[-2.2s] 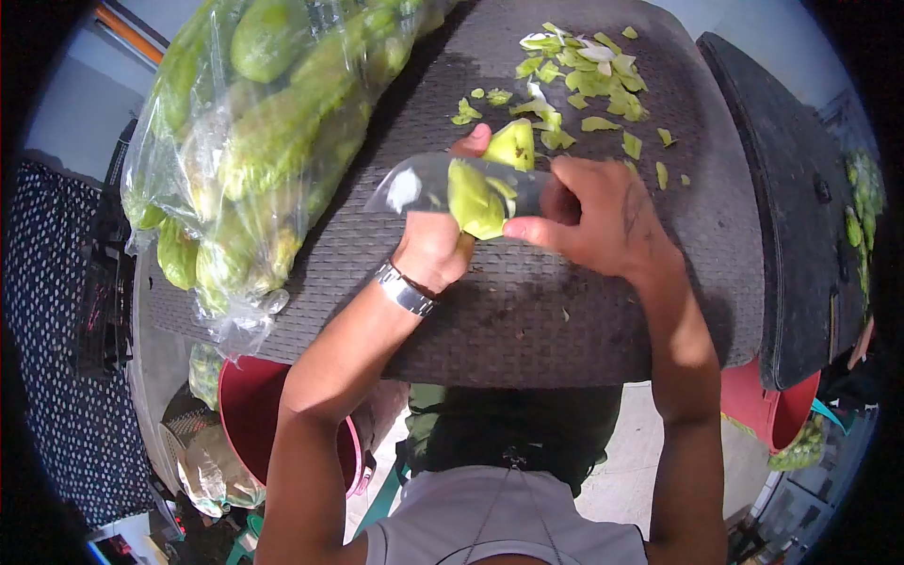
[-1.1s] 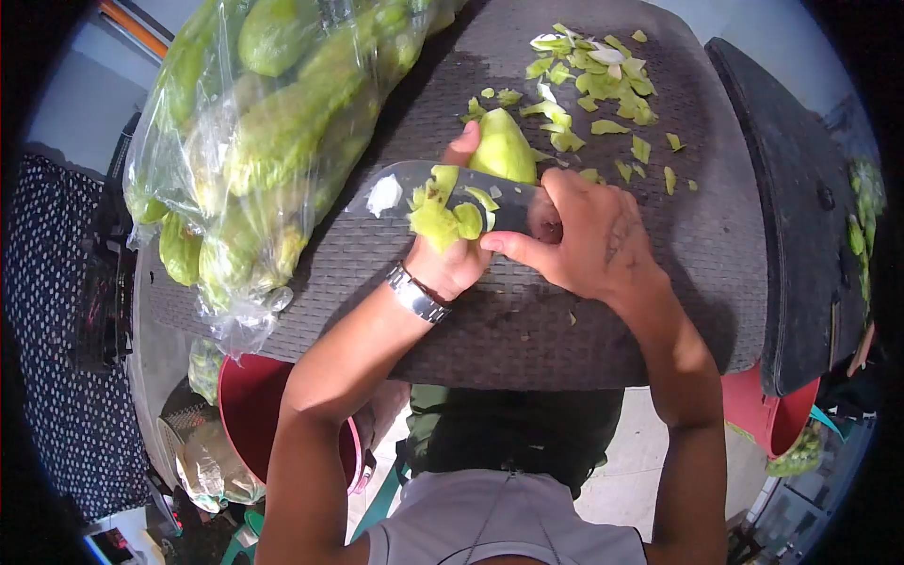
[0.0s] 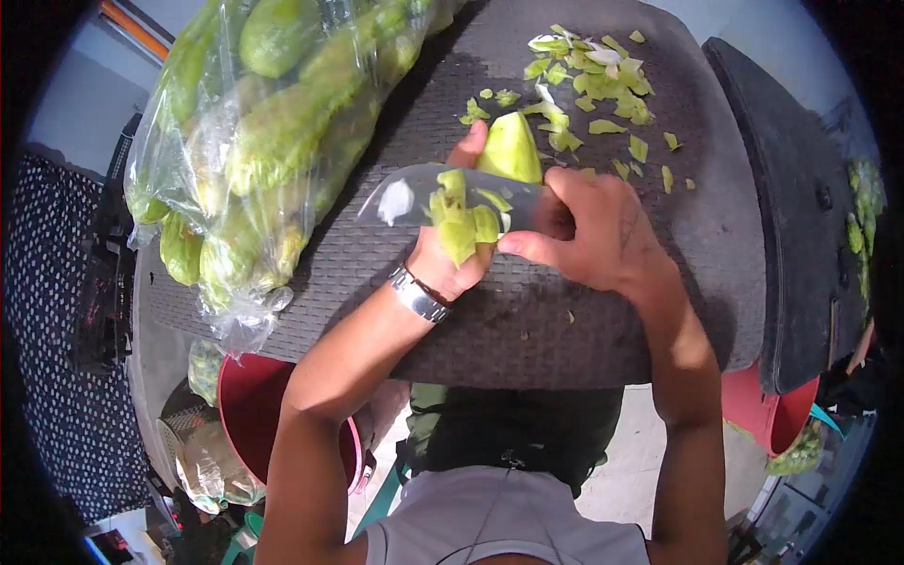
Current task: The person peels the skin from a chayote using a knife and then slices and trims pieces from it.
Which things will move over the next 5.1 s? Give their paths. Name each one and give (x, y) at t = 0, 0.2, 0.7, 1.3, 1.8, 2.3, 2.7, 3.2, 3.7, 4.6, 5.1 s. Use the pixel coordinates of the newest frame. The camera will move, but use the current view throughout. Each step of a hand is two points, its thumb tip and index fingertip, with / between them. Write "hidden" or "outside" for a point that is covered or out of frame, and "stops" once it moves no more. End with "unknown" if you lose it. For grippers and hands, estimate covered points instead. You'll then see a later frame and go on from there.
peeled pale green chayote: (506, 161) (508, 163) (503, 177) (496, 166) (488, 168) (499, 168) (491, 167) (511, 156) (496, 183) (512, 185) (498, 167)
large knife with red handle: (518, 205) (520, 208) (599, 125) (509, 219) (607, 118) (509, 220) (615, 128) (526, 195) (579, 152) (623, 117) (505, 221)
left hand: (465, 124)/(529, 150) (475, 123)/(541, 154) (466, 118)/(520, 132) (504, 256)/(457, 124) (451, 115)/(506, 126) (466, 126)/(523, 150) (452, 114)/(511, 126) (470, 131)/(516, 141) (461, 125)/(510, 135) (483, 126)/(530, 146) (463, 116)/(522, 150)
right hand: (513, 242)/(561, 218) (510, 250)/(564, 221) (583, 147)/(624, 171) (492, 266)/(554, 224) (587, 144)/(626, 161) (497, 261)/(556, 233) (595, 144)/(638, 168) (516, 238)/(570, 217) (569, 178)/(615, 179) (618, 131)/(643, 158) (492, 258)/(550, 229)

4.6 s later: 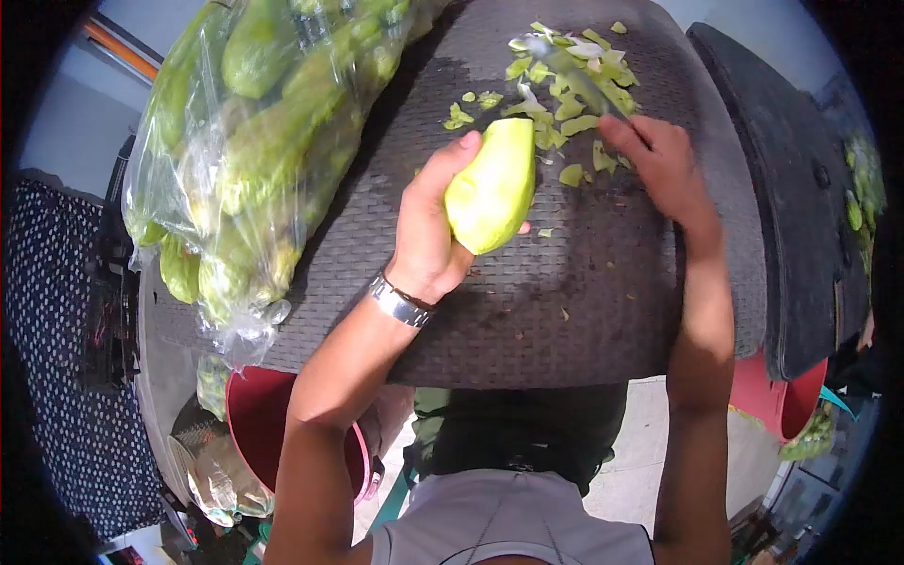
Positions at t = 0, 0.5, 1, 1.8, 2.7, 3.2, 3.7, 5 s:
peeled pale green chayote: (493, 186) (478, 170) (481, 170) (476, 159) (481, 167) (475, 181) (495, 158) (474, 173)
large knife with red handle: (605, 109) (490, 223) (490, 226) (494, 204) (493, 217) (571, 127) (512, 199) (490, 225)
left hand: (459, 130)/(510, 146) (438, 122)/(501, 151) (427, 131)/(500, 156) (419, 138)/(474, 139) (440, 129)/(507, 152) (436, 127)/(490, 136) (448, 135)/(496, 145) (430, 125)/(491, 152)
right hand: (599, 124)/(629, 150) (479, 260)/(535, 228) (480, 266)/(535, 226) (480, 245)/(541, 227) (484, 254)/(541, 228) (553, 154)/(601, 168) (501, 241)/(555, 208) (480, 271)/(532, 210)

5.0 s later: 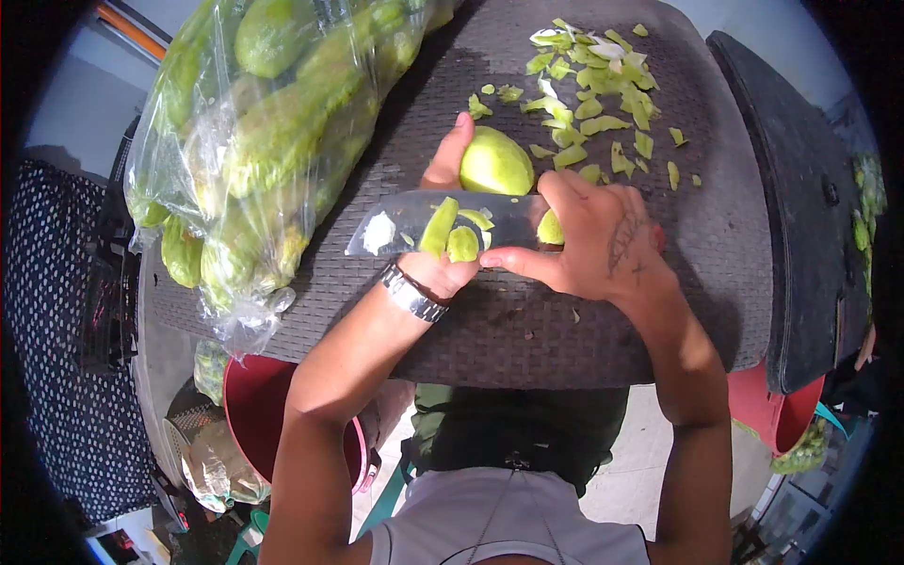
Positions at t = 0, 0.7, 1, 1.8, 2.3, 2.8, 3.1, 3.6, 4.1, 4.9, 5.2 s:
peeled pale green chayote: (496, 167) (495, 163) (497, 162) (500, 156) (488, 162) (490, 161) (495, 162) (495, 163) (476, 138) (495, 155) (485, 167)
large knife with red handle: (508, 222) (511, 216) (525, 214) (518, 207) (619, 111) (507, 219) (507, 219) (506, 218) (558, 173) (520, 207) (587, 135)
left hand: (453, 115)/(514, 146) (452, 114)/(512, 145) (458, 113)/(507, 137) (464, 115)/(527, 137) (434, 101)/(507, 114) (442, 108)/(514, 146) (438, 114)/(516, 148) (442, 117)/(516, 149) (435, 107)/(476, 118) (456, 111)/(524, 131) (444, 113)/(504, 122)
right hand: (496, 268)/(551, 208) (496, 261)/(553, 215) (511, 255)/(566, 213) (503, 252)/(558, 216) (603, 140)/(633, 152) (499, 261)/(538, 181) (500, 262)/(540, 180) (492, 265)/(544, 181) (546, 211)/(602, 185) (503, 255)/(558, 207) (573, 172)/(622, 164)

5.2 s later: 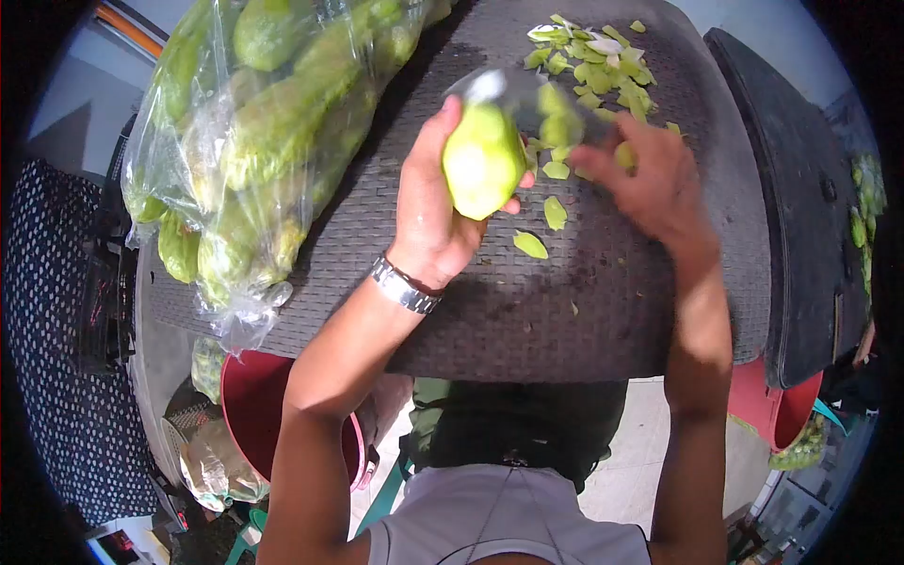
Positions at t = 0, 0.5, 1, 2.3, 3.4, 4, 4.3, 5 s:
peeled pale green chayote: (483, 158) (497, 153) (497, 161) (496, 154) (492, 141) (503, 160) (492, 164) (508, 169)
large knife with red handle: (585, 127) (513, 205) (597, 118) (509, 209) (540, 182) (522, 216) (567, 170) (535, 176)
left hand: (442, 104)/(502, 114) (466, 107)/(524, 130) (457, 107)/(512, 121) (446, 108)/(517, 135) (442, 102)/(500, 121) (471, 177)/(519, 139) (460, 112)/(519, 131) (473, 132)/(496, 122)
right hand: (571, 164)/(619, 156) (504, 246)/(553, 206) (576, 153)/(616, 159) (499, 253)/(551, 204) (521, 211)/(574, 189) (515, 255)/(562, 212) (549, 205)/(601, 178) (516, 216)/(566, 196)

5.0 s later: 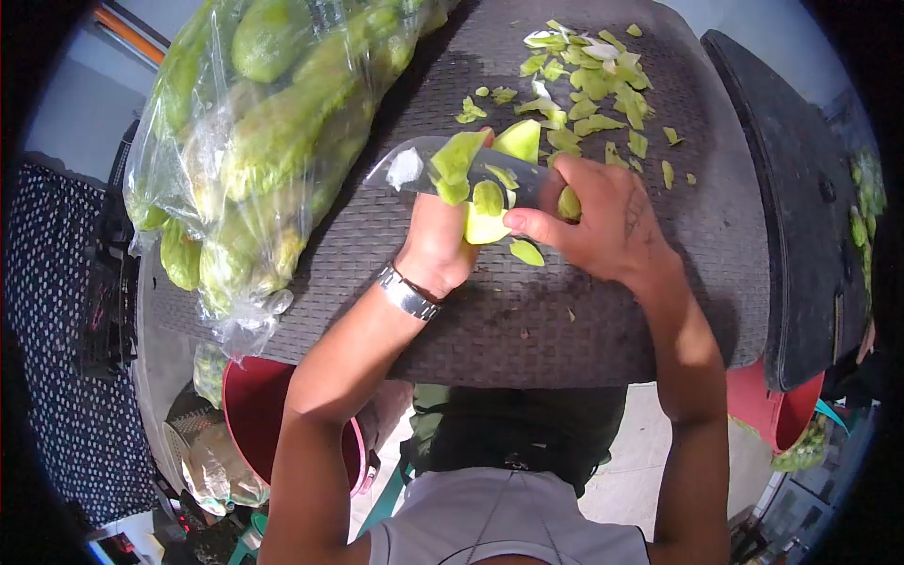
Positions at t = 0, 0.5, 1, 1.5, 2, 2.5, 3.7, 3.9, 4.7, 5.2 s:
peeled pale green chayote: (504, 178) (498, 179) (473, 158) (483, 158) (473, 172) (524, 252) (476, 188) (467, 176) (489, 189) (458, 165)
large knife with red handle: (530, 185) (648, 88) (623, 157) (590, 150) (595, 137) (579, 156) (612, 156) (616, 153) (614, 162) (647, 108)
left hand: (469, 142)/(492, 132) (482, 128)/(517, 145) (466, 130)/(494, 124) (471, 149)/(502, 131) (454, 110)/(499, 129) (546, 297)/(576, 156) (512, 215)/(485, 84) (503, 199)/(477, 75) (522, 209)/(496, 89) (434, 110)/(480, 123)
right hand: (511, 226)/(561, 204) (652, 100)/(667, 145) (626, 100)/(587, 153) (601, 135)/(590, 140) (594, 129)/(605, 135) (586, 199)/(597, 98) (627, 193)/(622, 87) (633, 190)/(626, 89) (636, 211)/(620, 98) (655, 141)/(623, 97)

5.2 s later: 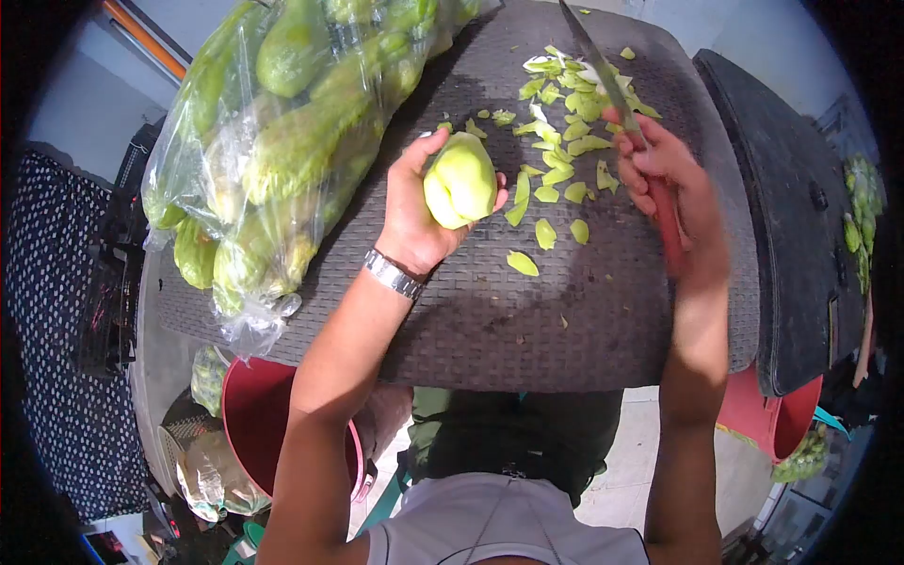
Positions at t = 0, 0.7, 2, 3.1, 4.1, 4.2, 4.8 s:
peeled pale green chayote: (460, 181) (471, 177) (466, 184) (530, 160) (516, 179) (516, 184) (511, 193)
large knife with red handle: (631, 127) (545, 178) (468, 228) (585, 163) (556, 171) stops
left hand: (440, 130)/(481, 143) (430, 132)/(468, 134) (431, 146)/(463, 142) (498, 149)/(512, 153) (540, 183)/(527, 174) (540, 171)/(529, 160) (538, 203)/(521, 191)
right hand: (637, 157)/(610, 118) (533, 194)/(539, 198) (481, 259)/(501, 223) (587, 135)/(569, 170) (556, 164)/(535, 166) (549, 169)/(543, 178) (553, 170)/(554, 184)

